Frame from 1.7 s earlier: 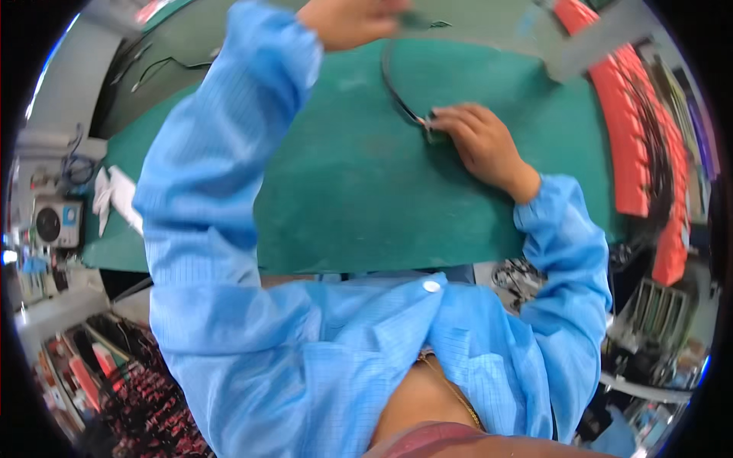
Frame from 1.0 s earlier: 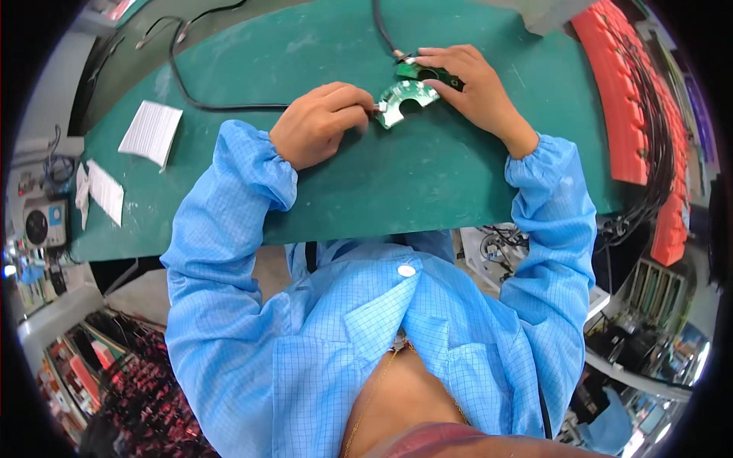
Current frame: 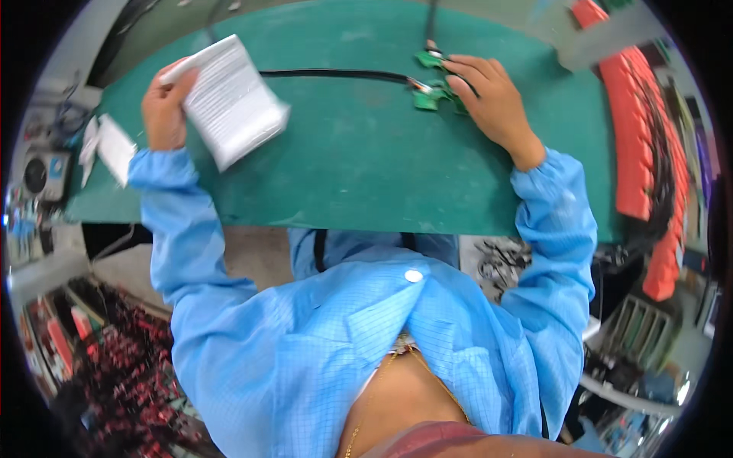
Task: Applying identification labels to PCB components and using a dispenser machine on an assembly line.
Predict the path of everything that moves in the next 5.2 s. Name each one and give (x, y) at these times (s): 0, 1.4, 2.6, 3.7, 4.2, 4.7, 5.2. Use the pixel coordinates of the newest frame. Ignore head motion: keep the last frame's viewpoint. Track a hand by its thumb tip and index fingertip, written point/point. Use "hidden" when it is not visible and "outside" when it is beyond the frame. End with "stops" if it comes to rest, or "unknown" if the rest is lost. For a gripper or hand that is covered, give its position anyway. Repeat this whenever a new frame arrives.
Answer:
curved green circuit board with black cable: (433, 60) (469, 104) stops
white sheet of labels: (229, 103) (421, 170) (399, 167) (387, 177) stops
left hand: (192, 75)/(188, 61) (398, 119)/(406, 110) (406, 111)/(405, 116) (406, 126)/(405, 119) unknown
right hand: (454, 82)/(451, 64) (469, 102)/(463, 89) (422, 126)/(425, 111) (470, 61)/(471, 67) (460, 69)/(466, 71) stops

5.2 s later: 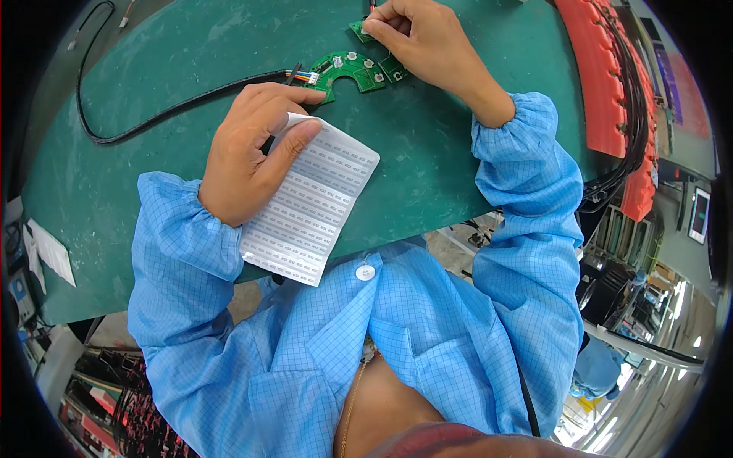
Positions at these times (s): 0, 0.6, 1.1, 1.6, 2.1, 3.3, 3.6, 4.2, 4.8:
white sheet of labels: (309, 200) (302, 192) (322, 161) (311, 169) (156, 189) (117, 170) (99, 195) stops
left hand: (311, 130)/(307, 123) (302, 119)/(298, 104) (276, 94)/(290, 85) (283, 97)/(290, 93) (121, 121)/(134, 120) (73, 141)/(74, 120) unknown
right hand: (370, 22)/(382, 23) (343, 67)/(338, 46) (314, 94)/(307, 66) (307, 94)/(310, 78) (317, 76)/(317, 67) (329, 88)/(329, 73) stops

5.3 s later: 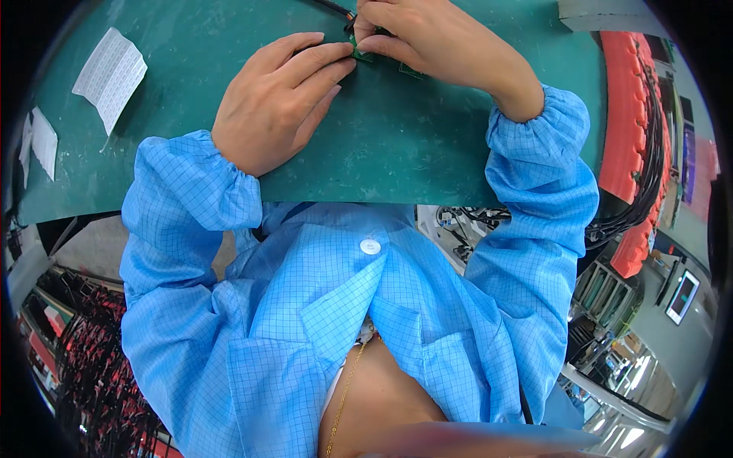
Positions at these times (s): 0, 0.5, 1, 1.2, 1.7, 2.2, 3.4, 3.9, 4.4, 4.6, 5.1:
curved green circuit board with black cable: hidden outside outside outside outside (429, 1) outside outside outside outside outside
curved green circuit board with black cable: (378, 54) (378, 54) (378, 54) (378, 54) (378, 54) (403, 41) outside outside outside outside outside
left hand: (325, 89)/(349, 63) (325, 87)/(349, 63) (326, 87)/(349, 63) (326, 88)/(350, 63) (328, 88)/(350, 64) (366, 42)/(382, 6) outside outside outside outside outside
right hand: (369, 40)/(375, 26) (359, 43)/(366, 32) (373, 41)/(376, 26) (372, 41)/(374, 26) (368, 38)/(370, 20) (428, 15)/(466, 10) unknown

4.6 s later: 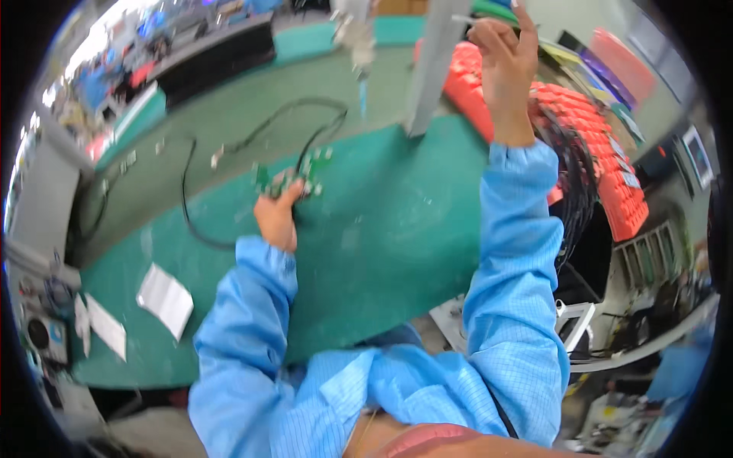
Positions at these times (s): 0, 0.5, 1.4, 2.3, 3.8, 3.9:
curved green circuit board with black cable: (315, 167) (315, 175) (321, 179) (311, 244) stops
curved green circuit board with black cable: (270, 183) (269, 182) (277, 181) (309, 180) stops
small white label strip: (463, 19) (318, 173) (320, 178) hidden hidden hidden
small white label strip: hidden (315, 123) (316, 142) (309, 186) stops
left hand: (295, 183)/(285, 171) (301, 185)/(289, 176) (307, 187)/(295, 178) (330, 200)/(317, 203) stops
right hand: (473, 29)/(500, 7) (324, 167)/(327, 128) (327, 172)/(324, 143) (316, 174)/(321, 164) stops

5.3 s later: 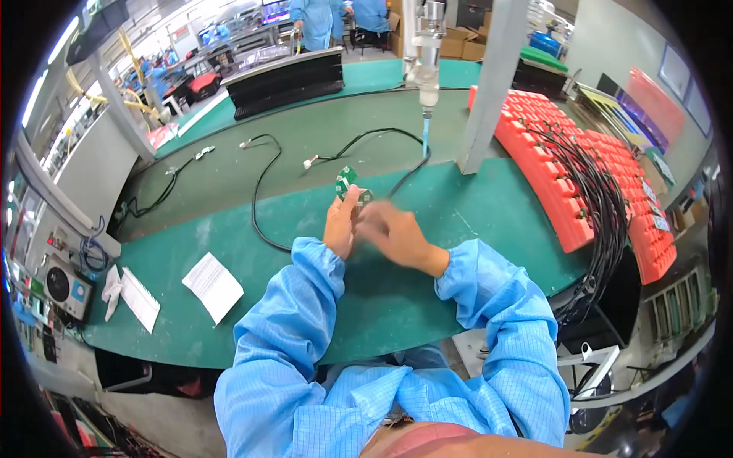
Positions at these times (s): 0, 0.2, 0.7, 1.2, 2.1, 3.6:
curved green circuit board with black cable: (362, 199) (376, 196) (500, 165) (511, 117) (516, 87) (519, 97)
curved green circuit board with black cable: (346, 183) (361, 174) (480, 163) (503, 116) (516, 87) (519, 97)
left hand: (359, 189)/(363, 193) (380, 194)/(380, 178) (477, 186)/(485, 152) (525, 353)/(561, 326) (453, 278)/(468, 273) (451, 281)/(465, 277)
right hand: (360, 230)/(363, 214) (391, 193)/(400, 171) (511, 188)/(508, 141) (660, 113)/(669, 114) (523, 97)/(530, 91) (525, 100)/(530, 105)

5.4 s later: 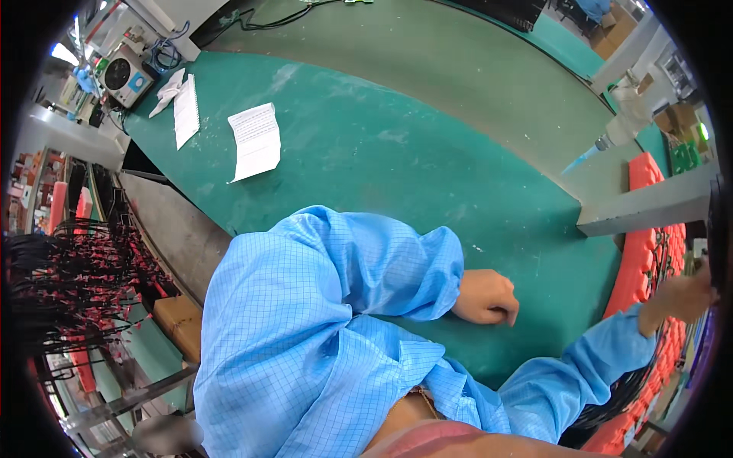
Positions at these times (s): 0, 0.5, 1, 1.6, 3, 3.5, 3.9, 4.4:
white sheet of labels: (255, 141) (255, 141) (263, 133) (243, 102) (243, 102) (243, 102) (243, 102) (238, 96)
curved green circuit board with black cable: hidden hidden hidden (376, 3) (493, 211) (424, 254) (420, 260) (420, 260)
curved green circuit board with black cable: hidden hidden hidden hidden (432, 170) (459, 173) (454, 185) (447, 210)
left hand: (499, 319)/(508, 322) (352, 216)/(371, 205) (247, 117)/(249, 104) (312, 24)/(305, 11) (359, 161)/(369, 157) (415, 169)/(430, 168) (410, 177)/(419, 181) (254, 86)/(243, 69)
right hand: (696, 245)/(698, 243) (498, 210)/(489, 199) (406, 177)/(397, 168) (391, 176)/(385, 168) (479, 215)/(503, 170) (432, 259)/(428, 227) (464, 197)/(482, 168) (451, 222)/(449, 191)

